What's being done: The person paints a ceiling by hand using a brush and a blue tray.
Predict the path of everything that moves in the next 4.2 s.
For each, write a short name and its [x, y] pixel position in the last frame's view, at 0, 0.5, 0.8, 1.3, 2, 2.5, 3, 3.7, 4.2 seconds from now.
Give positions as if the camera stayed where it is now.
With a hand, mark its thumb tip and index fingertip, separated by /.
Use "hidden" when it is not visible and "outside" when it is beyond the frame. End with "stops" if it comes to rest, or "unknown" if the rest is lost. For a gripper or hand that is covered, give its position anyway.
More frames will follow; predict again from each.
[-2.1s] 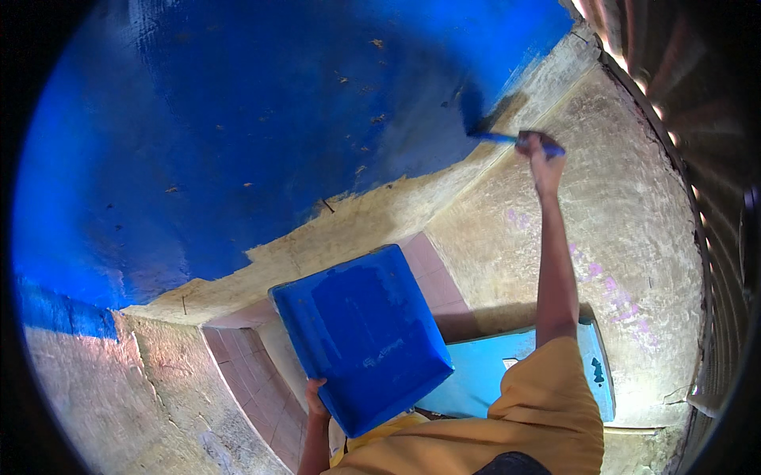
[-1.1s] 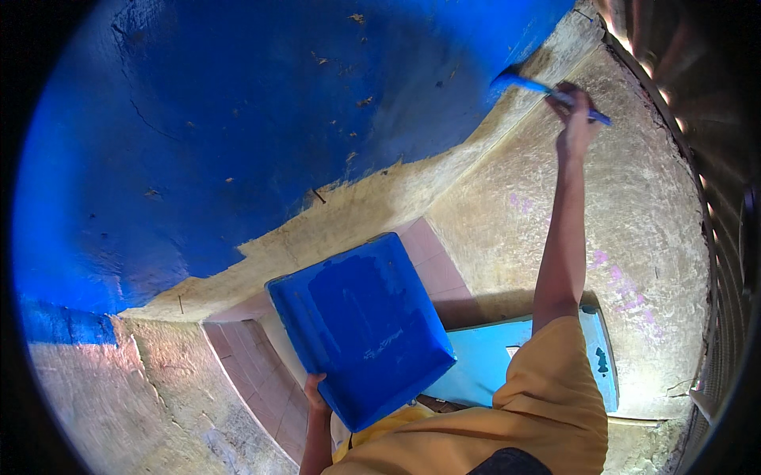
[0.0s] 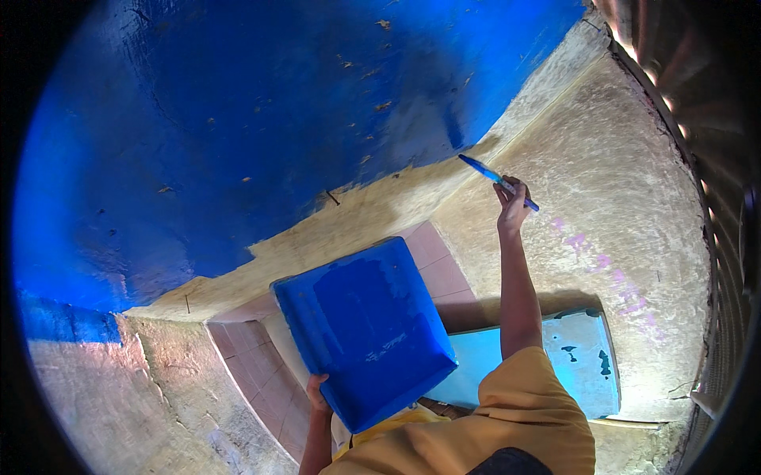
wide paint brush with blue bristles: [496, 179] [580, 109] [547, 124] [611, 71] [614, 65] [561, 105] [575, 94] [576, 97] [646, 38]
right hand: [521, 183]/[510, 178] [608, 132]/[594, 118] [575, 140]/[562, 131] [633, 80]/[622, 73] [633, 68]/[624, 61] [591, 105]/[579, 100] [604, 112]/[591, 102] [606, 113]/[593, 102] [670, 54]/[659, 44]

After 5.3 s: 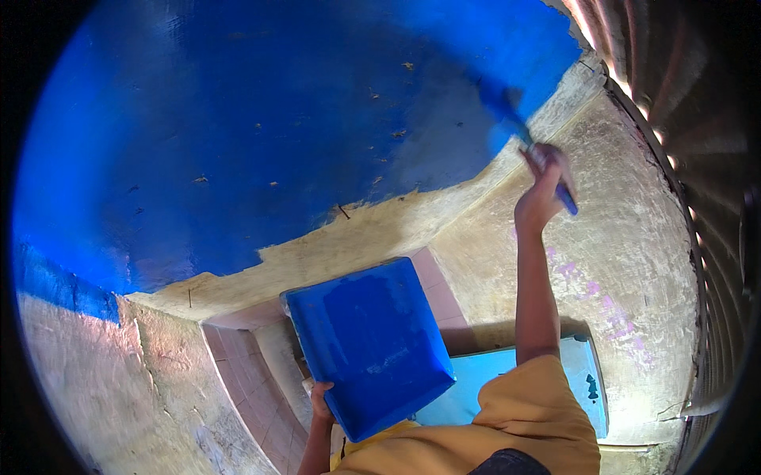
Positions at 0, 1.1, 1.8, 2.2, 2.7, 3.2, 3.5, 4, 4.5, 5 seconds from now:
wide paint brush with blue bristles: [526, 138] [434, 198] [435, 216] [419, 225] [401, 234] [420, 225] [429, 205] [415, 218] [407, 220] [428, 175]
blue plastic paint tray: [369, 346] [358, 345] stops
left hand: [328, 383]/[333, 369] [320, 383]/[327, 371] stops
right hand: [555, 153]/[542, 145] [444, 198]/[440, 194] [452, 220]/[441, 216] [433, 224]/[424, 220] [410, 244]/[404, 241] [420, 243]/[415, 238] [431, 220]/[428, 215] [421, 231]/[417, 226] [401, 238]/[401, 237] [430, 200]/[425, 199]

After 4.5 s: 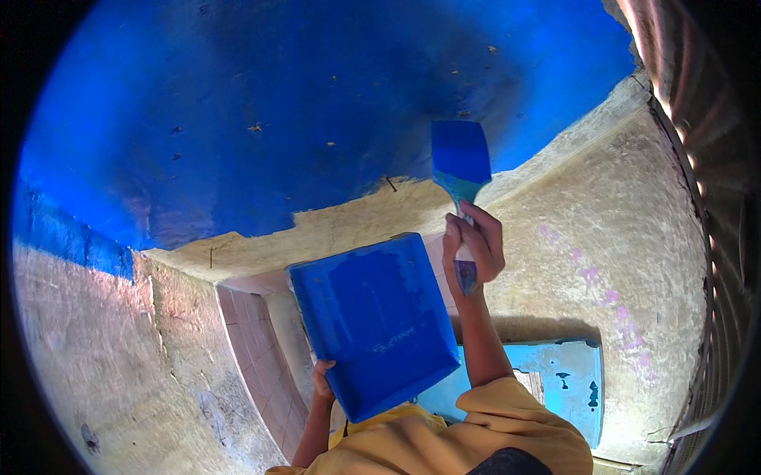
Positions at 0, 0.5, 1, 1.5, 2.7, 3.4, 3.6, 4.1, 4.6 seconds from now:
wide paint brush with blue bristles: [463, 199] [498, 158] [497, 173] [523, 134] [542, 122] [585, 97] [588, 71] [532, 117] [498, 118]
right hand: [453, 217]/[454, 216] [498, 183]/[492, 181] [493, 189]/[488, 186] [533, 154]/[523, 150] [545, 145]/[537, 140] [589, 103]/[582, 90] [596, 95]/[588, 86] [538, 126]/[535, 125] [497, 140]/[503, 142]

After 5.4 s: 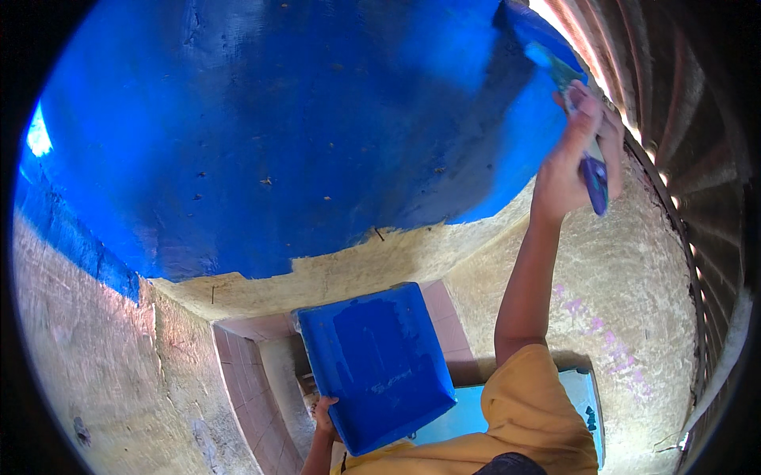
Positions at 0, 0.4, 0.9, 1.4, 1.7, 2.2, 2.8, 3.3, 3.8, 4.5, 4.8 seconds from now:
wide paint brush with blue bristles: [567, 90] [554, 115] [543, 104] [555, 90] [542, 85] [504, 143] [377, 285] [385, 256] [388, 250] [383, 259] [346, 257]
blue plastic paint tray: [375, 366] [374, 363] [374, 362] [372, 362] [372, 362] [367, 362] [357, 374] stops
left hand: [334, 398]/[337, 388] [331, 395]/[336, 386] [331, 394]/[335, 383] [329, 394]/[333, 382] [330, 395]/[333, 385] [326, 393]/[332, 384] [319, 402]/[326, 392] [322, 407]/[328, 394] stops
right hand: [588, 105]/[572, 101] [558, 119]/[554, 119] [548, 116]/[543, 119] [559, 103]/[558, 101] [547, 96]/[546, 99] [531, 162]/[516, 148] [379, 290]/[379, 286] [384, 273]/[382, 266] [387, 265]/[386, 259] [380, 270]/[381, 265] [344, 254]/[347, 253]

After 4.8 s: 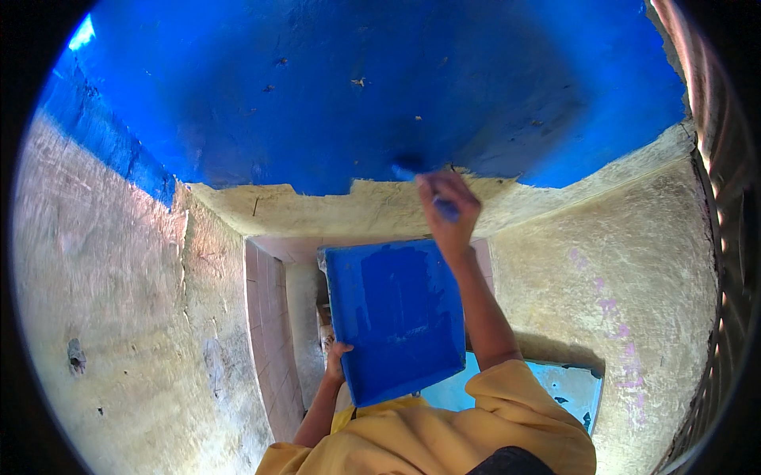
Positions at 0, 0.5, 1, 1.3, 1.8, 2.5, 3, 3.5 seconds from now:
wide paint brush with blue bristles: [426, 186] [399, 193] [402, 197] [473, 162] [457, 186] [442, 188] [443, 192] [458, 179]
right hand: [423, 183]/[427, 183] [399, 179]/[403, 182] [398, 188]/[401, 190] [481, 167]/[474, 164] [478, 200]/[471, 195] [457, 197]/[454, 195] [450, 205]/[449, 203] [448, 196]/[452, 192]

